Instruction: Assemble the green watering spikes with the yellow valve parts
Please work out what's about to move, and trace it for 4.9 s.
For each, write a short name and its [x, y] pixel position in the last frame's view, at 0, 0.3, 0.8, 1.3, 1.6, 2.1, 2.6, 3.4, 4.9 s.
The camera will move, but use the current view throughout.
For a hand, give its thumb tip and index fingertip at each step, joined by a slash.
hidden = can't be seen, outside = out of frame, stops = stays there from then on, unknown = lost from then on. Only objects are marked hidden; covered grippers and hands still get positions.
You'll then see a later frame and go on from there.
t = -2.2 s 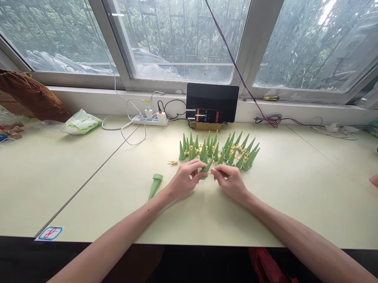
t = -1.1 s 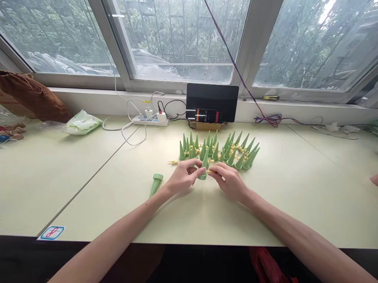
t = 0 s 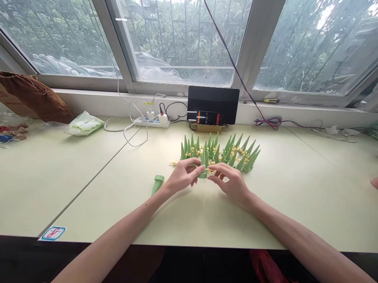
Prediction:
green watering spike: [204, 164] [205, 165] [206, 167] [207, 170] [207, 168] [205, 167] [207, 171] [204, 165] [205, 168]
left hand: [206, 167]/[202, 170] [208, 169]/[203, 172] [208, 172]/[204, 173] [206, 174]/[209, 173] [209, 172]/[207, 172] [208, 171]/[205, 175] [207, 175]/[208, 174] [207, 169]/[204, 173] [208, 171]/[206, 174]
right hand: [210, 176]/[207, 171] [212, 174]/[208, 172] [211, 175]/[210, 178] [211, 173]/[214, 179] [211, 172]/[213, 173] [212, 175]/[209, 177] [212, 176]/[213, 183] [210, 178]/[208, 175] [211, 175]/[209, 177]

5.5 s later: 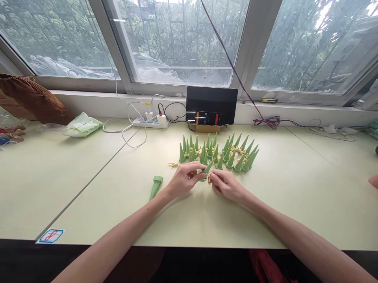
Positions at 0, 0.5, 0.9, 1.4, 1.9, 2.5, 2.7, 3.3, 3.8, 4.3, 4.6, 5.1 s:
right hand: [210, 174]/[212, 184] [209, 177]/[207, 173] [211, 176]/[210, 179] [209, 177]/[211, 181] [209, 173]/[211, 181] [210, 177]/[209, 182] [210, 178]/[211, 184] [210, 176]/[213, 186] [210, 174]/[208, 177] [211, 177]/[209, 179] [208, 177]/[211, 182] [209, 173]/[212, 182]

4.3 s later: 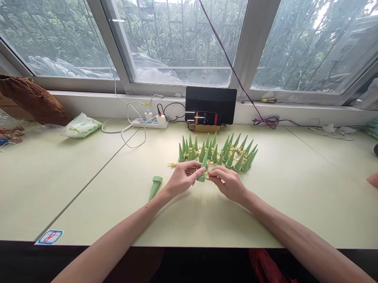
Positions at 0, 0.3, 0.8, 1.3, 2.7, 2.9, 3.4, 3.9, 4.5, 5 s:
right hand: [210, 177]/[208, 179] [208, 177]/[211, 182] [208, 173]/[212, 182] [209, 175]/[208, 178] [208, 175]/[214, 187] [208, 176]/[208, 179] [209, 178]/[211, 183] [208, 176]/[212, 184] [208, 178]/[211, 183] [209, 180]/[213, 187]

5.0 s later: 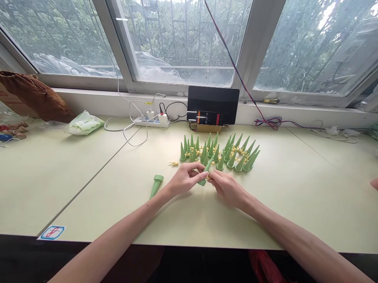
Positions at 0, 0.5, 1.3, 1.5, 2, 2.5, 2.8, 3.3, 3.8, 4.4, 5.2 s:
right hand: [210, 180]/[214, 187] [208, 182]/[213, 190] [211, 177]/[207, 177] [211, 177]/[209, 179] [210, 177]/[213, 184] [210, 175]/[212, 183] [209, 173]/[212, 182] [212, 177]/[211, 184] [210, 175]/[214, 186] [210, 174]/[211, 181] [210, 176]/[213, 182]

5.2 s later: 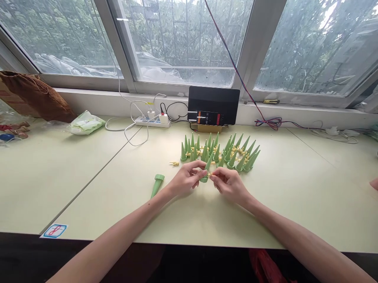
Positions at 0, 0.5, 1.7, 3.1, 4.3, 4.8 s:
green watering spike: [207, 168] [207, 168] [197, 170] stops
yellow valve body: [210, 175] [210, 175] [203, 173] stops
small yellow valve screw: [175, 164] [175, 164] hidden [178, 162] [209, 173] [208, 175]
left hand: [208, 171]/[206, 172] [209, 171]/[206, 172] [199, 175]/[195, 174] [177, 163]/[177, 167] [205, 177]/[208, 177] [207, 178]/[208, 176]
right hand: [210, 175]/[214, 182] [210, 174]/[213, 181] [210, 174]/[212, 182] [212, 174]/[222, 182] [212, 172]/[209, 170] [209, 176]/[206, 176]

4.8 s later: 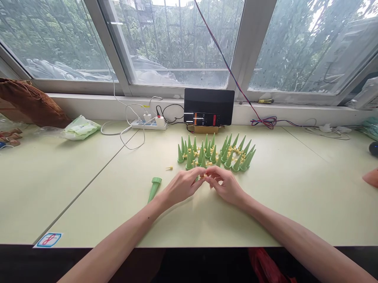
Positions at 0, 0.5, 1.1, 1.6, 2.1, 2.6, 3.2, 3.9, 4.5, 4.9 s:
green watering spike: [195, 174] [195, 174] [194, 172] [196, 170] [197, 168] [197, 167] [198, 168] stops
small yellow valve screw: [205, 176] [210, 166] [210, 166] [210, 165] [210, 166] [209, 169] [207, 173] [208, 174] stops
left hand: [204, 179]/[206, 177] [195, 167]/[194, 170] [200, 173]/[192, 174] [199, 173]/[190, 177] [203, 168]/[195, 176] [202, 167]/[192, 175] [203, 170]/[196, 176] [204, 173]/[199, 177] [205, 175]/[200, 177] [207, 176]/[201, 179]
right hand: [206, 177]/[204, 177] [212, 170]/[210, 172] [213, 169]/[212, 171] [213, 169]/[212, 171] [213, 169]/[212, 169] [212, 170]/[210, 171] [209, 174]/[207, 173] [208, 174]/[206, 175] [208, 173]/[207, 177] [210, 171]/[215, 184]

